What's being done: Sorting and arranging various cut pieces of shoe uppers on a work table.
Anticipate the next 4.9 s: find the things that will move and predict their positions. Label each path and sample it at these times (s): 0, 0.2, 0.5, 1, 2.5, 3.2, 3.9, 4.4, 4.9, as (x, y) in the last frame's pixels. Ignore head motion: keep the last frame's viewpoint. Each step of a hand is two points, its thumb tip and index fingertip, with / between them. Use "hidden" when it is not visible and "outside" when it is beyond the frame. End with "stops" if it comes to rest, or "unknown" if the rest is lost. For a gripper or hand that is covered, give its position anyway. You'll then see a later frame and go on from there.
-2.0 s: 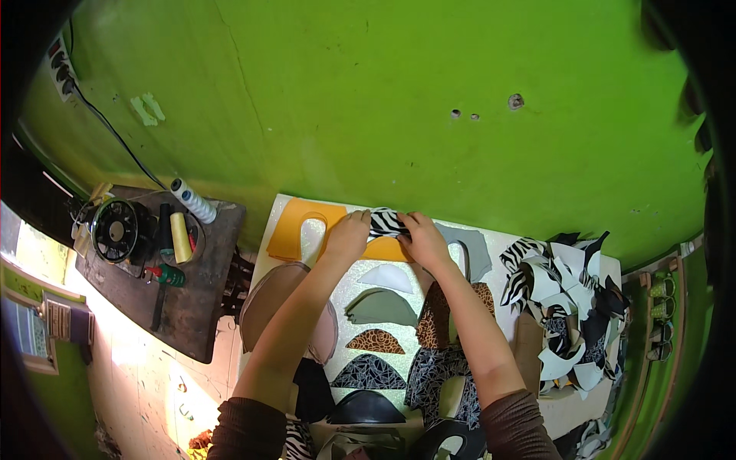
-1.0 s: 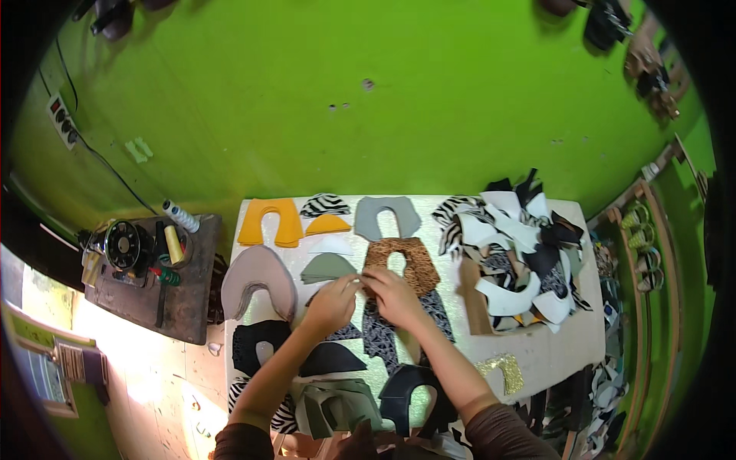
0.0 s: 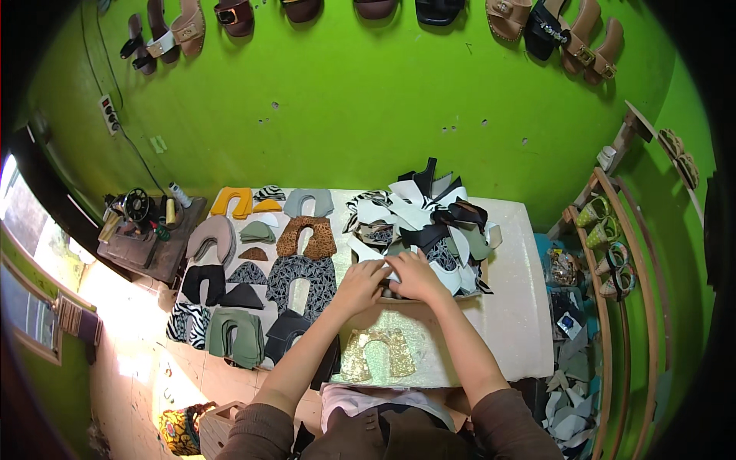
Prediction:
black U-shaped shoe upper: (397, 260) (394, 264) (401, 240) (411, 219) (301, 332) stops
left hand: (381, 284)/(388, 269) (382, 273)/(388, 261) (373, 248)/(376, 240) (370, 241)/(368, 242) (282, 346)/(277, 331) (307, 349)/(308, 315) (305, 341)/(303, 319) (305, 343)/(300, 322) (303, 344)/(299, 325)
right hand: (394, 282)/(390, 260) (396, 275)/(391, 258) (429, 246)/(424, 238) (439, 233)/(434, 229) (337, 356)/(341, 337) (321, 348)/(331, 319) (323, 344)/(330, 314) (322, 347)/(329, 318) (321, 348)/(327, 322)

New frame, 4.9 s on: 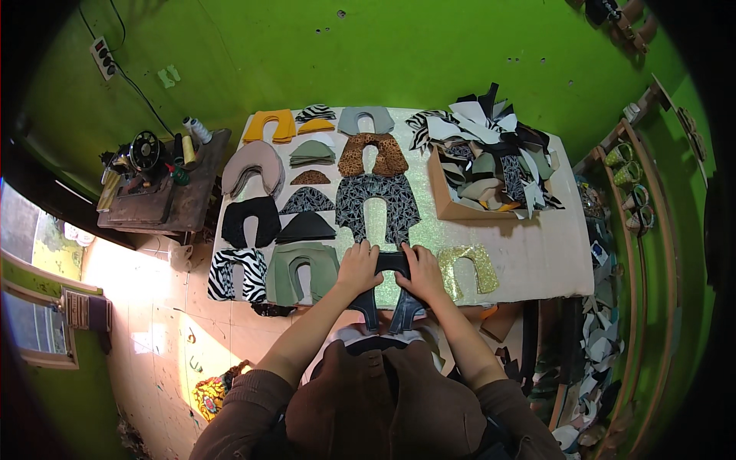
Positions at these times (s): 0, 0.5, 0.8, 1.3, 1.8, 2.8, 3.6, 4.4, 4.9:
black-and-gray patterned U-shaped shoe upper: (512, 175) (512, 175) (512, 175) (512, 175) (512, 175) (508, 172) (546, 160) (444, 187) (376, 189)
left hand: (378, 274)/(373, 253) (377, 264)/(370, 240) (381, 266)/(373, 236) (379, 270)/(378, 245) (428, 251)/(424, 249) (502, 194)/(492, 193) (515, 177)/(508, 162) (396, 202)/(403, 202) (347, 209)/(347, 205)
right hand: (399, 274)/(407, 244) (397, 263)/(404, 235) (391, 265)/(402, 237) (389, 268)/(397, 244) (446, 262)/(448, 256) (518, 203)/(513, 191) (561, 166)/(563, 161) (471, 191)/(469, 178) (407, 203)/(403, 195)

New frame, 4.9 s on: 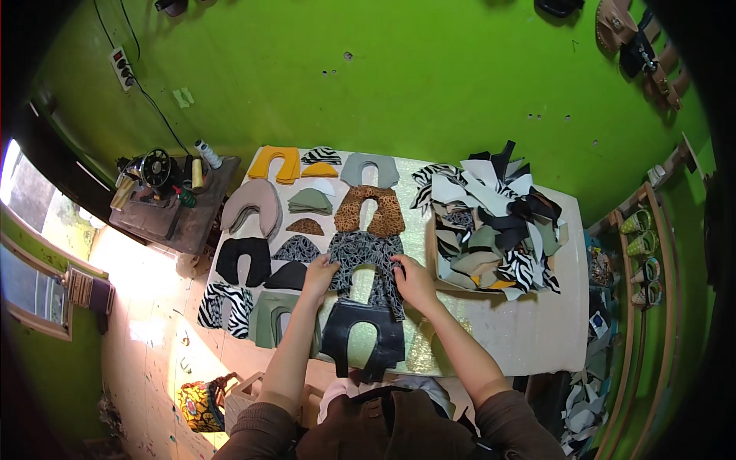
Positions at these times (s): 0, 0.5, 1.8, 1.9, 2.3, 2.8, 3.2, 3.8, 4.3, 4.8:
left hand: (339, 263)/(341, 257) (344, 254)/(338, 243) (365, 265)/(366, 239) (364, 264)/(365, 239) (366, 264)/(364, 237) (364, 260)/(365, 233) (366, 260)/(366, 236) (357, 266)/(355, 242) (405, 270)/(405, 250) (485, 280)/(484, 272)
right hand: (397, 268)/(395, 259) (400, 264)/(399, 255) (392, 250)/(397, 237) (393, 247)/(396, 235) (386, 257)/(385, 236) (371, 262)/(363, 223) (373, 259)/(369, 230) (372, 268)/(381, 246) (423, 284)/(425, 278) (511, 270)/(520, 254)

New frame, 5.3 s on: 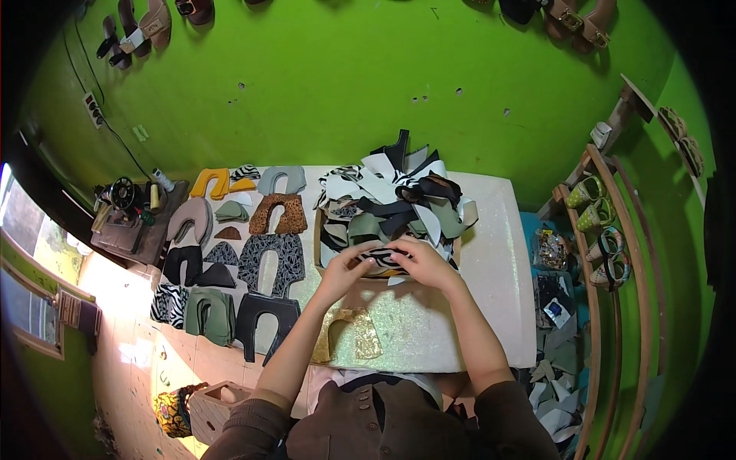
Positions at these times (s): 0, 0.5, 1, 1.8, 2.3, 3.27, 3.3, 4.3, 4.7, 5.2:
zebra-print half-moon pieces: (383, 256) (356, 250) (371, 258) (365, 257) (364, 251) (386, 248) (386, 248) (305, 257) (239, 216) (241, 188)
left hand: (370, 261)/(369, 250) (333, 256)/(341, 257) (343, 265)/(353, 263) (350, 267)/(358, 262) (352, 261)/(358, 256) (363, 261)/(372, 258) (363, 261)/(372, 258) (311, 276)/(302, 247) (244, 232)/(241, 212) (242, 200)/(241, 185)
right hand: (393, 256)/(388, 245) (402, 257)/(397, 248) (386, 255)/(397, 241) (390, 255)/(399, 241) (420, 252)/(421, 244) (389, 252)/(402, 241) (388, 252)/(401, 240) (318, 272)/(311, 244) (254, 231)/(249, 204) (254, 201)/(249, 182)

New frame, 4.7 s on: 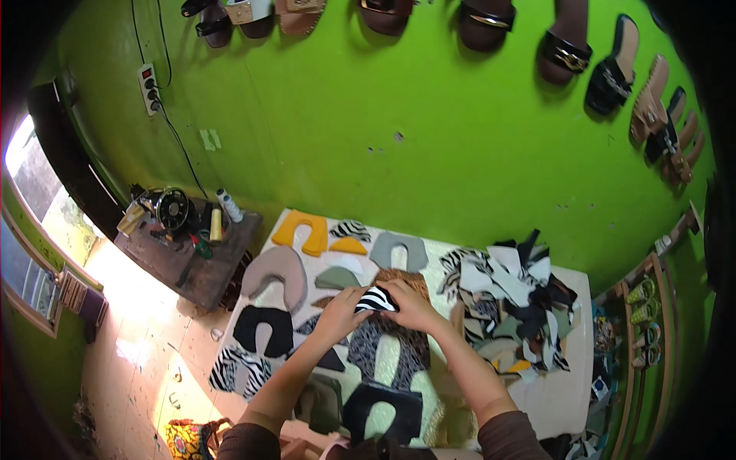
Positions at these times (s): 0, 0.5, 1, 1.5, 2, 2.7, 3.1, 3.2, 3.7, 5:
zebra-print half-moon pieces: (375, 300) (351, 251) (352, 228) stops
sage green U-shaped shoe upper: hidden hidden hidden hidden hidden hidden hidden hidden (507, 331) (540, 290)
left hand: (370, 314)/(368, 290) (347, 262)/(347, 243) (347, 240)/(347, 223) (344, 258)/(345, 242) (385, 388)/(394, 369) (389, 397)/(383, 374) (409, 399)/(409, 374) (427, 395)/(430, 370) (497, 367)/(502, 347) (534, 313)/(529, 288)
right hand: (383, 316)/(380, 283) (360, 266)/(356, 242) (359, 240)/(358, 225) (365, 262)/(376, 239) (383, 393)/(392, 369) (396, 398)/(398, 374) (417, 407)/(424, 385) (434, 402)/(442, 381) (529, 357)/(530, 357) (567, 299)/(560, 298)

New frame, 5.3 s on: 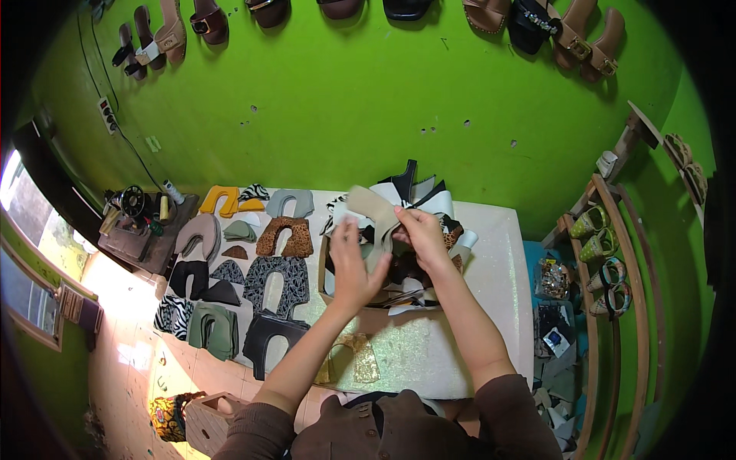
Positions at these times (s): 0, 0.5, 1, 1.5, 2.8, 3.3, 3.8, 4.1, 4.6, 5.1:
sage green U-shaped shoe upper: (375, 209) (382, 279) (378, 277) (362, 288) (370, 277) (294, 281) (236, 317) (240, 317) stops
sage green curved shoe upper: (383, 224) (379, 243) (378, 244) (371, 251) stops
left hand: (384, 254)/(358, 221) (367, 239)/(379, 232) (365, 255)/(364, 240) (348, 273)/(356, 257) (345, 278)/(351, 279) (258, 296)/(268, 296) (204, 325)/(213, 324) (207, 332)/(211, 325) (219, 332)/(215, 313) (218, 321)/(218, 305)
right hand: (398, 208)/(390, 218) (404, 241)/(403, 218) (395, 270)/(397, 246) (374, 293)/(359, 281) (388, 284)/(368, 277) (303, 294)/(288, 289) (238, 325)/(234, 321) (236, 327)/(235, 321) (226, 335)/(228, 314) (232, 325)/(236, 310)

